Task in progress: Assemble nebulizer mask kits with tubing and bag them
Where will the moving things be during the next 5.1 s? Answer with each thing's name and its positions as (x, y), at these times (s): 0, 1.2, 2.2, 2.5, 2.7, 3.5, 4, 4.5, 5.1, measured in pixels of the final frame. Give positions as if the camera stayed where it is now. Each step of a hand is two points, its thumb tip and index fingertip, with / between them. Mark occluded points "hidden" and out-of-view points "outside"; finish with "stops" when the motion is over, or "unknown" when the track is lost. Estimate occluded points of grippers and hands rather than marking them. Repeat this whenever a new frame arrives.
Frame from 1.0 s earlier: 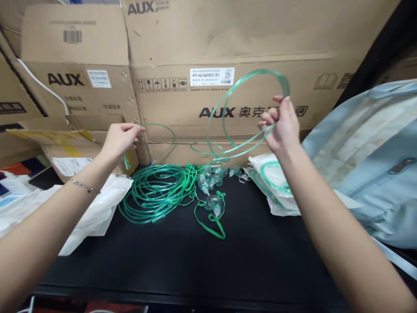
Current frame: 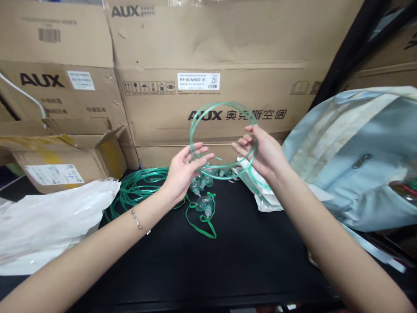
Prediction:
green oxygen tubing: (223, 141) (248, 222) (236, 221) (234, 216) (231, 206) stops
clear nebulizer mask with green strap: (205, 206) hidden (193, 192) (184, 188) (180, 186) (182, 186) (180, 186) (182, 191) (185, 199)
left hand: (212, 157)/(206, 147) (232, 202)/(231, 183) (195, 199)/(198, 198) (183, 183)/(190, 179) (179, 178)/(187, 177) (188, 190)/(181, 172) (191, 191)/(175, 179) (194, 192)/(181, 184) (197, 197)/(183, 192)
right hand: (251, 123)/(247, 130) (270, 227)/(275, 201) (220, 222)/(215, 213) (208, 271)/(209, 260) (207, 220)/(209, 224) (198, 202)/(194, 211) (197, 206)/(194, 218) (196, 206)/(197, 220) (195, 207)/(198, 221)

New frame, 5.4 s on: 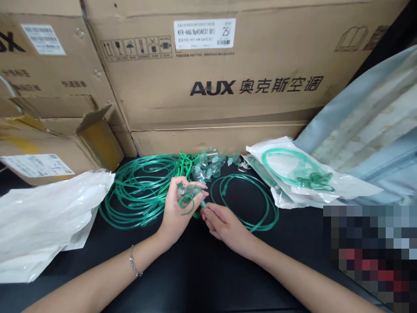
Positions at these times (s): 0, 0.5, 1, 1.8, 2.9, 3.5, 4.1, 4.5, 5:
green oxygen tubing: (246, 203) (248, 203) (236, 221) (233, 237) (232, 234) (230, 237) stops
clear nebulizer mask with green strap: (189, 193) (186, 188) (187, 181) (211, 203) (211, 198) stops
left hand: (205, 194)/(189, 188) (200, 189)/(183, 179) (203, 187)/(189, 162) (211, 227)/(199, 193) (204, 197)/(209, 199) (185, 226)/(194, 205) (184, 241)/(193, 208) stops
right hand: (201, 207)/(205, 221) (212, 198)/(205, 210) (237, 190)/(225, 183) (229, 185)/(222, 180) (221, 189)/(212, 181) (240, 226)/(225, 201) (239, 235)/(223, 215) stops

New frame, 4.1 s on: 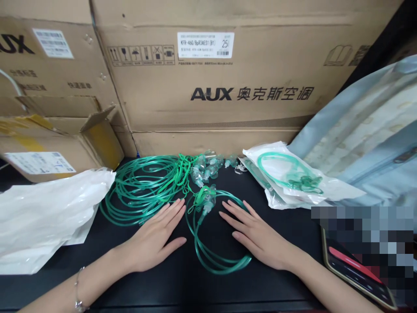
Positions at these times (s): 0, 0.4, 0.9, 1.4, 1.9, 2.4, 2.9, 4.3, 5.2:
green oxygen tubing: (222, 233) (222, 233) (222, 233) (222, 233) (222, 233) (222, 233) (222, 233) (222, 233) (194, 257)
clear nebulizer mask with green strap: (206, 199) (206, 199) (206, 199) (206, 199) (206, 199) (206, 199) (206, 199) (206, 199) (201, 207)
white and clear packaging pouch: hidden hidden hidden hidden (37, 221) (50, 213) hidden (225, 173) (225, 172)
left hand: (181, 239)/(190, 207) (182, 239)/(190, 207) (182, 239)/(189, 207) (182, 238)/(188, 207) (118, 208)/(113, 183) (59, 203)/(64, 198) unknown

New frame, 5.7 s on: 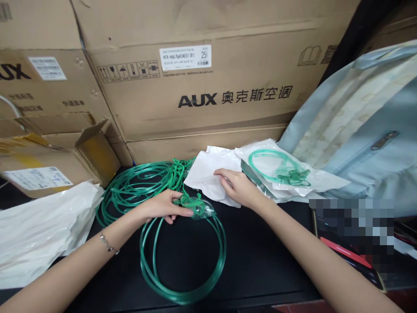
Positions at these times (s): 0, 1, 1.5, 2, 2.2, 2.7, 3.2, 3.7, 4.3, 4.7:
green oxygen tubing: (183, 255) (191, 256) (199, 238) (199, 224) (200, 217) (192, 213) (189, 211) (188, 210) (194, 213) (188, 207)
clear nebulizer mask with green strap: (197, 208) (204, 217) (203, 188) (197, 185) (197, 183) (193, 180) (191, 178) (192, 180) (196, 186) (191, 181)
white and clear packaging pouch: (212, 175) (212, 174) (212, 172) (211, 174) (212, 173) (209, 172) (198, 176) (195, 176) (196, 177) (188, 173)
left hand: (195, 213)/(188, 212) (191, 216)/(193, 210) (201, 202)/(198, 197) (199, 192)/(192, 188) (198, 186)/(186, 174) (191, 187)/(183, 171) (182, 182)/(178, 186) (176, 186)/(172, 190) (185, 201)/(183, 178) (178, 186)/(176, 182)
right hand: (221, 178)/(212, 175) (219, 175)/(211, 173) (217, 174)/(209, 172) (210, 179)/(202, 173) (207, 183)/(199, 174) (204, 192)/(195, 182) (204, 196)/(193, 184) (208, 197)/(198, 177) (214, 184)/(203, 173) (206, 195)/(215, 166)

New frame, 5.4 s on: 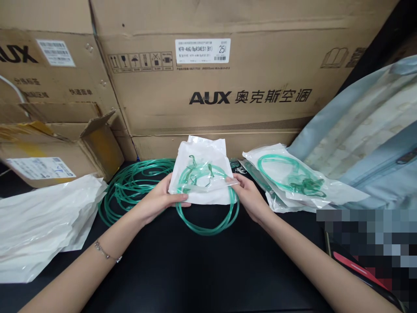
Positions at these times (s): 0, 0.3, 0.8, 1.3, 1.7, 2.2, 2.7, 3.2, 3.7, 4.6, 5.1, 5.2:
green oxygen tubing: (207, 199) (203, 198) (203, 195) (199, 189) (198, 184) (197, 181) (199, 180) (199, 179) (197, 178) (196, 175) (191, 242) (197, 244)
clear nebulizer mask with green strap: (201, 173) (197, 172) (195, 174) (193, 171) (193, 169) (193, 171) (194, 172) (194, 173) (193, 172) (193, 168) (203, 233) (212, 239)
white and clear packaging pouch: (203, 171) (199, 172) (200, 178) (198, 180) (198, 178) (197, 180) (199, 181) (199, 183) (198, 182) (196, 181) (191, 256) (198, 259)
left hand: (192, 195)/(189, 175) (189, 188)/(186, 180) (191, 201)/(187, 183) (187, 188)/(185, 188) (190, 201)/(188, 182) (191, 194)/(185, 191) (192, 198)/(188, 190) (194, 198)/(189, 188) (189, 196)/(187, 187) (173, 195)/(177, 187) (163, 197)/(163, 198) (175, 190)/(178, 190)
right hand: (224, 178)/(222, 177) (223, 192)/(216, 176) (221, 185)/(217, 183) (217, 191)/(212, 188) (217, 194)/(212, 184) (215, 187)/(210, 188) (213, 198)/(208, 195) (213, 198)/(208, 195) (211, 198)/(212, 204) (219, 205)/(210, 198) (235, 177)/(221, 159) (208, 188)/(197, 166)

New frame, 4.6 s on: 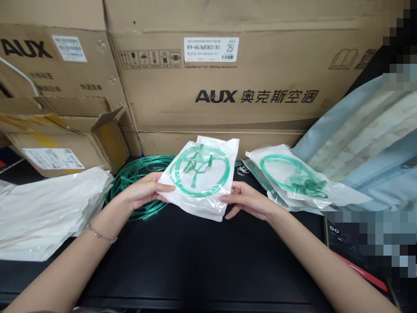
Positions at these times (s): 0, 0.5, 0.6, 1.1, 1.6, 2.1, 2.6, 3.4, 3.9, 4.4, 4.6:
green oxygen tubing: (200, 171) (194, 233) (199, 236) (204, 210) (207, 227) (211, 216) (207, 214) (210, 224) (210, 219) (211, 218) (222, 201)
clear nebulizer mask with green strap: (197, 164) (205, 225) (214, 231) (212, 219) (216, 237) (218, 226) (214, 224) (217, 235) (217, 229) (219, 228) (226, 212)
white and clear packaging pouch: (200, 177) (194, 246) (201, 249) (201, 221) (207, 238) (208, 226) (205, 220) (208, 235) (209, 229) (211, 229) (221, 208)
left hand: (178, 189)/(181, 182) (168, 190)/(169, 191) (180, 184)/(182, 184) (195, 167)/(190, 154) (199, 175)/(196, 173) (203, 169)/(202, 172) (200, 169)/(196, 167) (194, 173)/(186, 161) (192, 167)/(186, 166) (191, 168)/(185, 167) (175, 159)/(172, 157)
right hand: (221, 200)/(213, 193) (239, 172)/(226, 155) (212, 183)/(201, 161) (221, 180)/(216, 172) (215, 184)/(212, 176) (221, 176)/(222, 168) (222, 169)/(221, 169) (219, 175)/(218, 173) (231, 162)/(228, 172) (233, 164)/(231, 168) (243, 159)/(240, 163)

